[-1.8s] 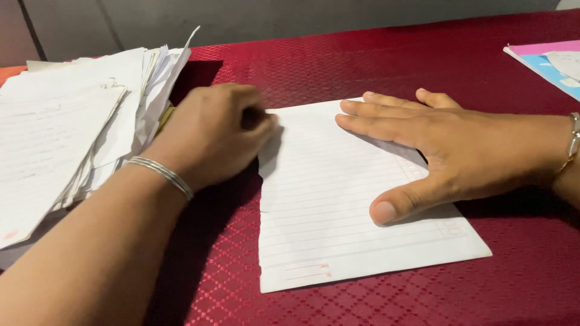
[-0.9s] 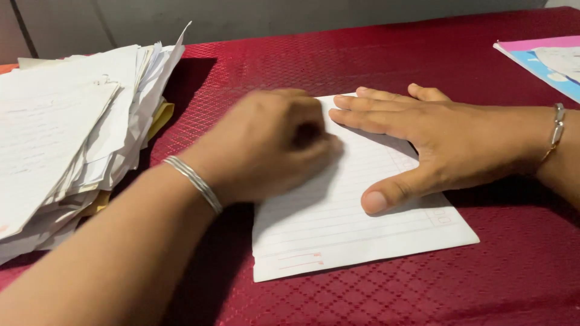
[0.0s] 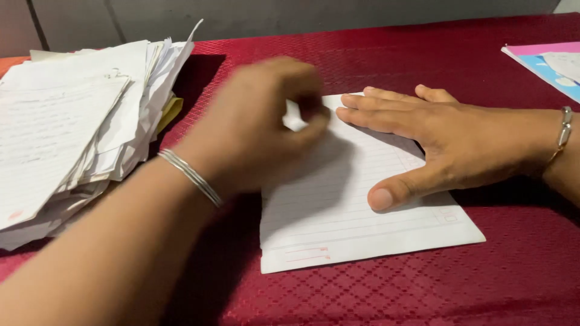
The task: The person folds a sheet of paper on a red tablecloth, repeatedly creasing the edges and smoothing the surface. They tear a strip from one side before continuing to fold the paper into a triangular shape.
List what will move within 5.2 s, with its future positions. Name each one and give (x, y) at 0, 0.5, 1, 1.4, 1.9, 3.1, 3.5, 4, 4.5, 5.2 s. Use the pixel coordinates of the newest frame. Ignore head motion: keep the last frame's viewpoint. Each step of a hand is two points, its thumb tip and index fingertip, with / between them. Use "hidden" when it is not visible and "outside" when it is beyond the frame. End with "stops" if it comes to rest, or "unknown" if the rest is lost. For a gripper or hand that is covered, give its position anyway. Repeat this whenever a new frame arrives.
left hand: (319, 126)/(310, 116) (279, 101)/(270, 97) (259, 110)/(248, 111) (273, 116)/(250, 116) (296, 127)/(283, 120) (281, 82)/(265, 83) (282, 96)/(267, 98) (303, 103)/(292, 101) (311, 105)/(297, 110) (279, 85)/(264, 94)
right hand: (384, 202)/(354, 115) (382, 205)/(350, 115) (378, 202)/(348, 114) (372, 203)/(345, 114) (375, 201)/(347, 111) (389, 193)/(361, 109) (382, 194)/(358, 110) stops

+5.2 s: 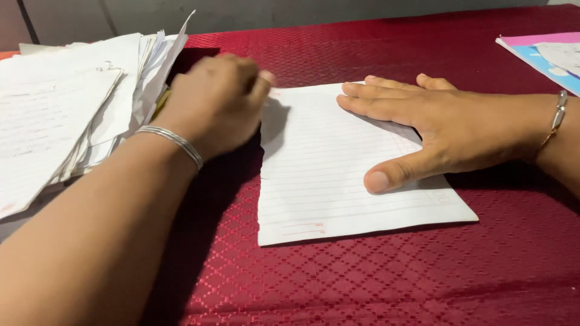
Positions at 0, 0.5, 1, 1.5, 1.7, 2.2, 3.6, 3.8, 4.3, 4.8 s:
white lined sheet of paper: (345, 158) (348, 160) (346, 162) (343, 159) (346, 158) (343, 159) (354, 156) (353, 155) (360, 152) (361, 156)
left hand: (280, 78)/(265, 87) (300, 93)/(285, 97) (323, 110)/(306, 106) (358, 134)/(349, 121) (276, 89)/(261, 89) (276, 99)/(271, 97) (334, 153)/(310, 95) (333, 161)/(308, 96) (339, 160)/(307, 94) (340, 167)/(310, 94)
right hand: (377, 185)/(354, 104) (378, 187)/(353, 104) (383, 192)/(351, 111) (383, 188)/(352, 111) (377, 187)/(354, 104) (375, 186)/(352, 102) (335, 144)/(339, 152) (363, 111)/(365, 122) (371, 96)/(373, 102) (368, 98)/(370, 107)

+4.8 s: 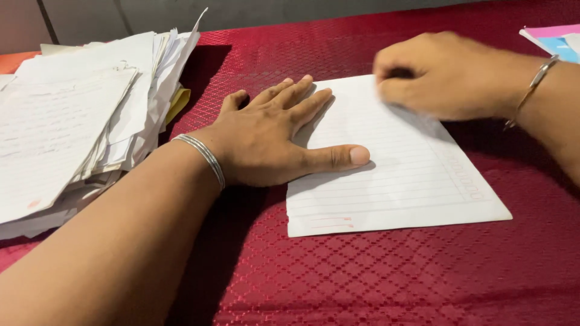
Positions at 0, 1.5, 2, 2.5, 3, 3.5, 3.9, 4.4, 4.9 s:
right hand: (382, 95)/(384, 104) (375, 113)/(381, 120) (370, 122)/(379, 129) (359, 126)/(372, 133) (350, 143)/(356, 146) (343, 146)/(348, 146) (387, 78)/(390, 82) (400, 71)/(401, 77) (417, 73)/(420, 81)

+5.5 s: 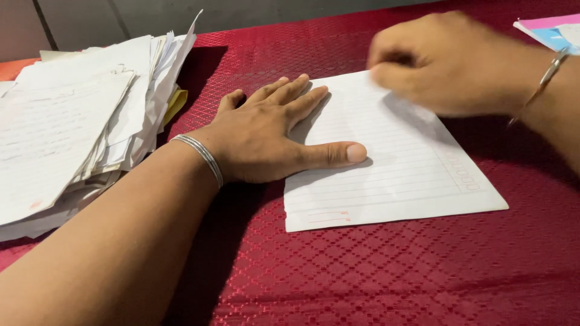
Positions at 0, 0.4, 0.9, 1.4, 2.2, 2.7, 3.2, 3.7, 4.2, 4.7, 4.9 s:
right hand: (386, 74)/(389, 82) (407, 62)/(411, 64) (399, 75)/(401, 80) (403, 72)/(405, 81) (350, 118)/(359, 123) (364, 98)/(363, 107) (379, 80)/(381, 93) (391, 70)/(392, 73) (399, 61)/(407, 68) (404, 70)/(406, 75) (336, 122)/(334, 113)

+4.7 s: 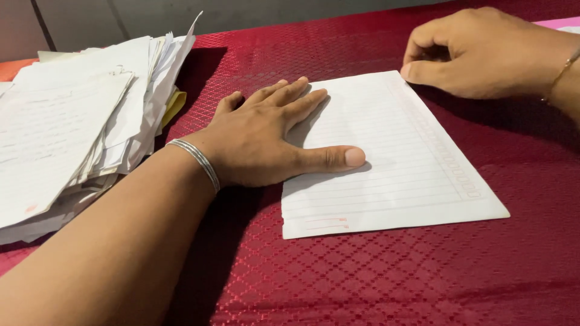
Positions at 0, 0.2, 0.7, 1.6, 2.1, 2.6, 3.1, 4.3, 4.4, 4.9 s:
right hand: (408, 73)/(409, 77) (341, 125)/(338, 115) (345, 104)/(362, 114) (383, 76)/(389, 85) (364, 102)/(369, 102) (370, 103)/(372, 111) (348, 119)/(358, 130) (388, 84)/(393, 92) (412, 67)/(415, 72) (405, 70)/(409, 78)

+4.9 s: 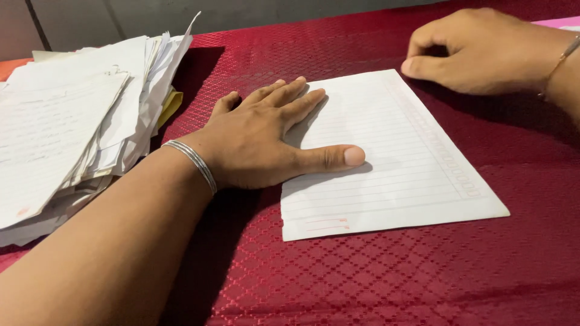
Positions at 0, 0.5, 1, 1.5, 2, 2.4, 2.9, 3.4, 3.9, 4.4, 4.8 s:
white lined sheet of paper: (370, 150) (369, 150) (369, 151) (369, 150) (360, 154) (358, 154) (358, 150) stops
left hand: (347, 166)/(315, 95) (344, 167)/(314, 93) (337, 152)/(312, 91) (339, 154)/(305, 91) (329, 159)/(295, 94) stops
right hand: (404, 71)/(407, 79) (394, 78)/(399, 83) (379, 92)/(379, 93) (371, 98)/(373, 103) (354, 117)/(357, 115) (339, 141)/(343, 140) (330, 136)/(338, 130) (333, 128)/(339, 132) (346, 99)/(351, 113) (353, 106)/(365, 113) (406, 67)/(412, 75)

